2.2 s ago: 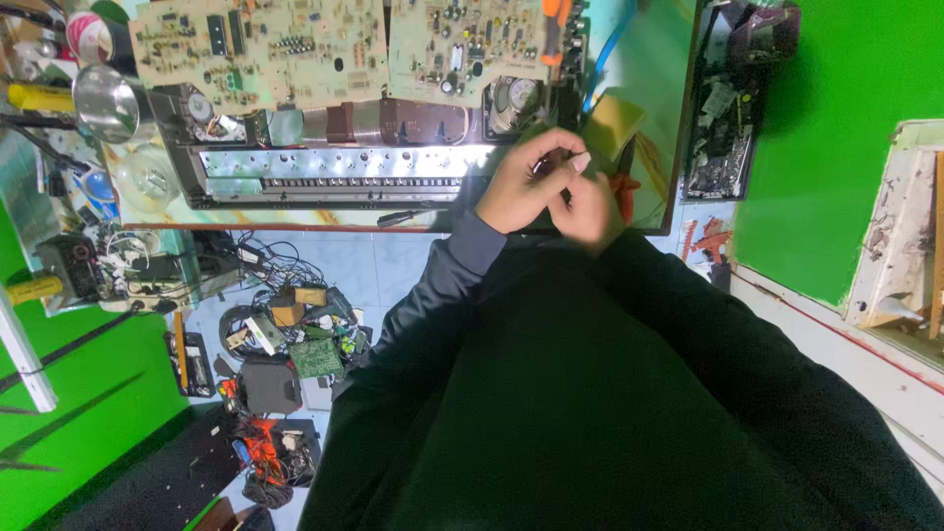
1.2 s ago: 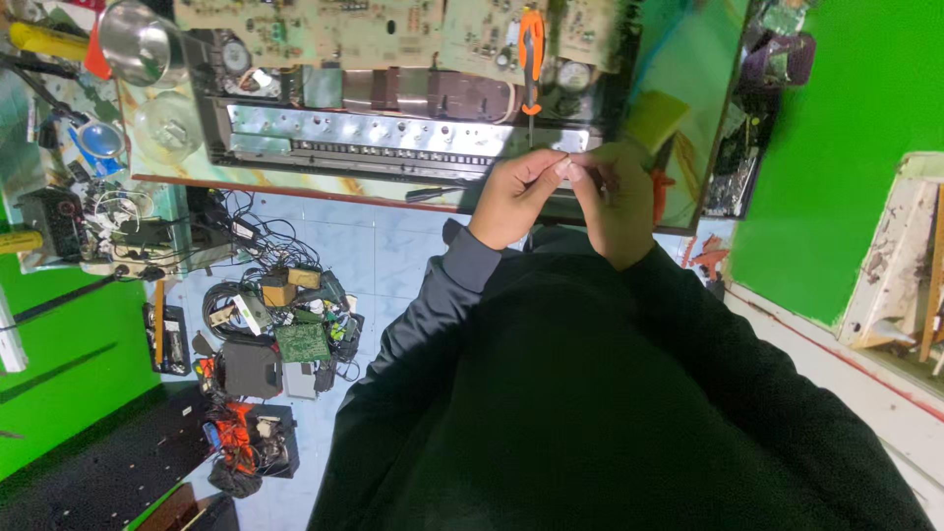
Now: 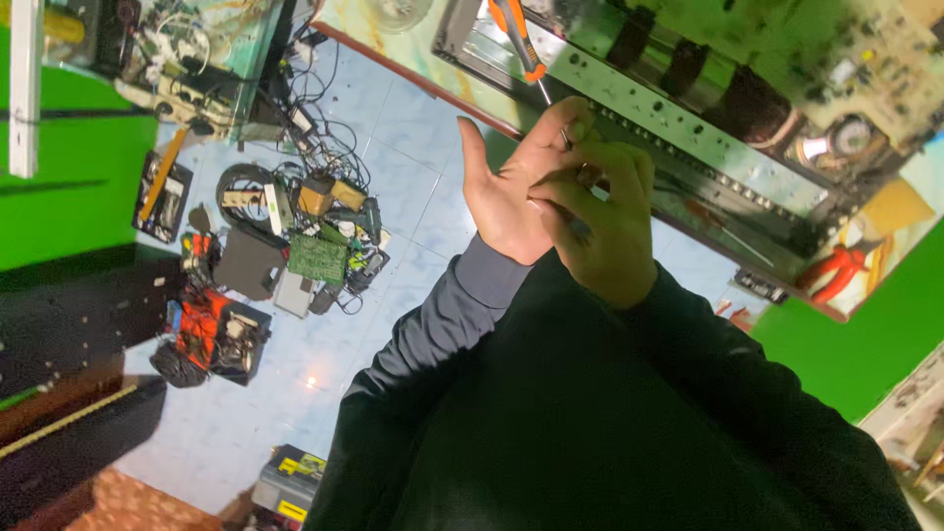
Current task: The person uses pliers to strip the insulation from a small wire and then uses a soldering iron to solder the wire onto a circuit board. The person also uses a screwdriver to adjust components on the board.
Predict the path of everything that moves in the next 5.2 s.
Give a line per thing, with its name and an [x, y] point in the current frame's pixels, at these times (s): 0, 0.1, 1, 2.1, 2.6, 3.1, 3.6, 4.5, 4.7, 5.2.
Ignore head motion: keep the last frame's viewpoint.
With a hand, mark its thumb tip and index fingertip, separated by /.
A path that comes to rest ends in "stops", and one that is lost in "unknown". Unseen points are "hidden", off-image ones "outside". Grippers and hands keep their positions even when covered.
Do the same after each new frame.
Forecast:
orange and black screwdriver: [531, 65] [526, 55] outside outside outside outside outside outside outside outside
left hand: [456, 121]/[584, 104] [451, 115]/[579, 92] [368, 33]/outside outside outside outside outside outside outside outside
right hand: [542, 206]/[536, 195] [544, 191]/[539, 179] [461, 118]/[446, 88] outside outside outside outside outside outside outside

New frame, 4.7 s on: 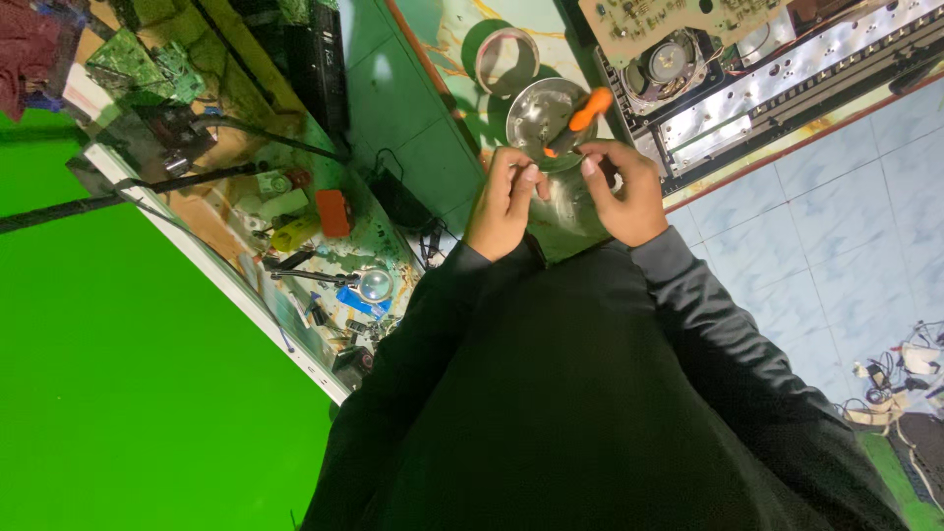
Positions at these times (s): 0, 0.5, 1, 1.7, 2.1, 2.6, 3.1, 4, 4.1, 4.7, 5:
orange and black screwdriver: [568, 133] [667, 147] [890, 205] outside outside outside [805, 149] [742, 156] [734, 160] [724, 138] [700, 119]
left hand: [534, 172]/[532, 168] [594, 177]/[595, 166] [716, 220]/[715, 204] [806, 240]/[812, 228] [768, 216]/[774, 202] [645, 182]/[659, 155] [631, 176]/[643, 142] [627, 172]/[640, 138] [628, 172]/[642, 140] [740, 148]/[737, 118] [703, 133]/[707, 113]
right hand: [587, 162]/[584, 148] [635, 170]/[636, 167] [743, 220]/[746, 210] [848, 248]/[846, 237] [814, 223]/[811, 218] [754, 158]/[763, 154] [676, 145]/[676, 140] [652, 141]/[653, 133] [645, 137]/[645, 129] [657, 149]/[647, 143] [677, 134]/[677, 123]

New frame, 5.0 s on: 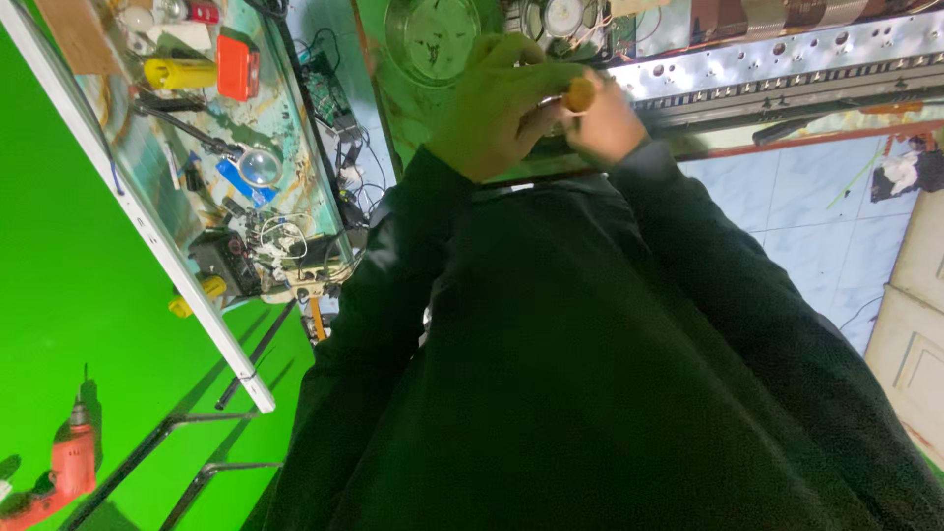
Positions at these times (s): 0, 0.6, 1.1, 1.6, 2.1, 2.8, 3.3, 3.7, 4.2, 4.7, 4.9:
orange and black screwdriver: [578, 96] [569, 105] [557, 101] [549, 96] [533, 100] [551, 68] [539, 73] [530, 93] [529, 81] [550, 73] [575, 81]
left hand: [558, 109]/[567, 84] [543, 112]/[561, 82] [551, 118]/[559, 86] [546, 105]/[549, 69] [546, 107]/[551, 74] [549, 88]/[560, 53] [553, 90]/[552, 53] [542, 101]/[538, 61] [550, 96]/[542, 50] [561, 85]/[553, 40] [561, 101]/[556, 45]
right hand: [564, 109]/[570, 96] [569, 120]/[570, 80] [575, 114]/[554, 96] [557, 111]/[537, 90] [542, 113]/[533, 88] [578, 82]/[559, 72] [554, 91]/[552, 72] [529, 117]/[523, 80] [550, 95]/[526, 70] [572, 71]/[550, 68] [556, 97]/[573, 66]

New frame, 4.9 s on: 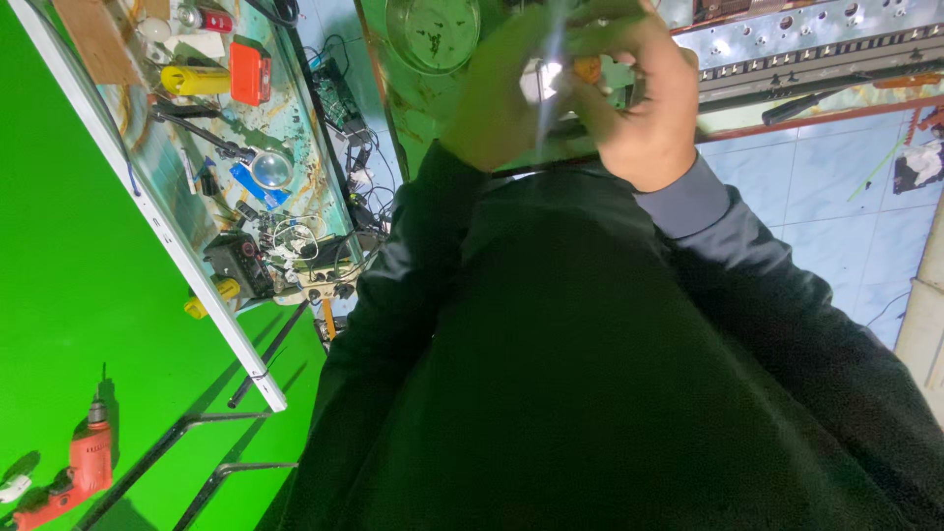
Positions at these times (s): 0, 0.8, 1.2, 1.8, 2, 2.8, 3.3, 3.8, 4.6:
orange and black screwdriver: [586, 69] [549, 88] [552, 91] [564, 77] [580, 82] [575, 83] [575, 62] [617, 100] [559, 67]
left hand: [572, 93]/[568, 37] [551, 119]/[553, 62] [566, 104]/[550, 52] [560, 107]/[571, 72] [577, 117]/[570, 65] [574, 108]/[573, 62] [558, 93]/[564, 52] [556, 90]/[567, 27] [549, 91]/[564, 57]
right hand: [567, 81]/[585, 50] [563, 100]/[557, 68] [552, 110]/[552, 70] [595, 91]/[572, 61] [578, 88]/[578, 61] [567, 90]/[565, 50] [583, 74]/[582, 36] [575, 86]/[601, 48] [572, 89]/[574, 57]

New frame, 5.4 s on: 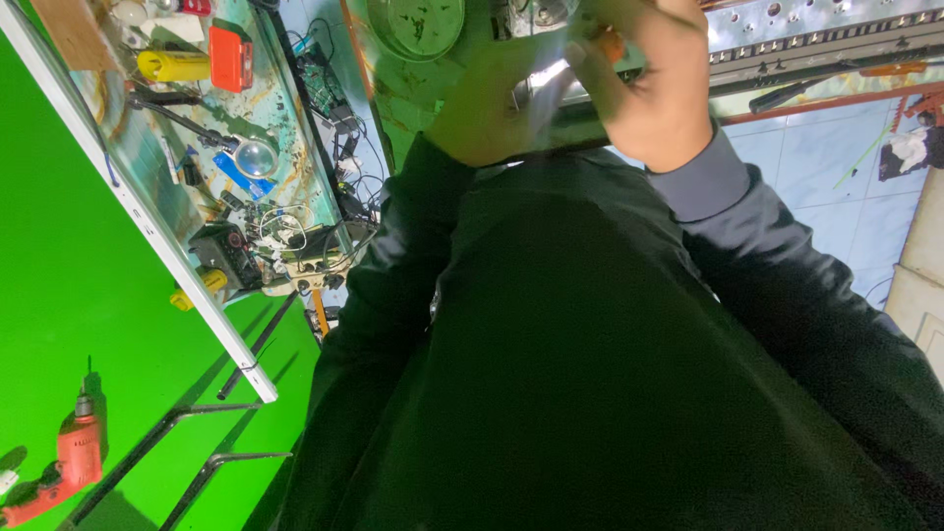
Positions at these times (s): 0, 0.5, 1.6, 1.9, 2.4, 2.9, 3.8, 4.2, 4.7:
orange and black screwdriver: [602, 49] [585, 59] [580, 77] [574, 77] [576, 91] [582, 91] [572, 49] [575, 42] [575, 35]
left hand: [567, 88]/[577, 43] [551, 74]/[557, 42] [566, 91]/[558, 49] [565, 89]/[567, 49] [573, 88]/[563, 62] [580, 100]/[576, 58] [567, 81]/[579, 63] [576, 76]/[576, 53] [573, 73]/[579, 35]
right hand: [577, 40]/[577, 16] [558, 51]/[573, 14] [559, 73]/[549, 45] [589, 79]/[573, 49] [569, 117]/[576, 76] [606, 87]/[592, 70] [593, 59]/[579, 24] [590, 51]/[585, 27] [591, 39]/[588, 11]

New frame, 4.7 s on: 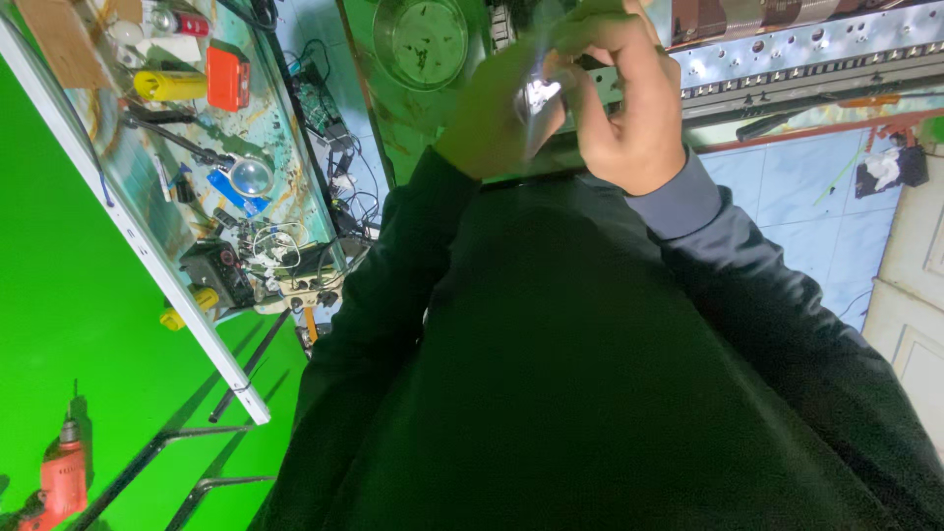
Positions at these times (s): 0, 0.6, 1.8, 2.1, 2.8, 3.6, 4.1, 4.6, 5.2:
orange and black screwdriver: [559, 63] [568, 53] [596, 55] [592, 65] [655, 29] [622, 30] [620, 60] [618, 32] [616, 61]
left hand: [558, 97]/[563, 62] [562, 78]/[576, 45] [571, 82]/[579, 54] [577, 86]/[562, 76] [528, 78]/[524, 75] [526, 100]/[523, 76] [526, 99]/[526, 74] [524, 95]/[523, 75] [534, 97]/[532, 63]
right hand: [574, 70]/[570, 46] [585, 69]/[570, 18] [555, 93]/[556, 92] [554, 100]/[564, 97] [551, 91]/[550, 82] [551, 80]/[550, 75] [551, 85]/[543, 82] [550, 77]/[549, 72] [548, 88]/[543, 78]

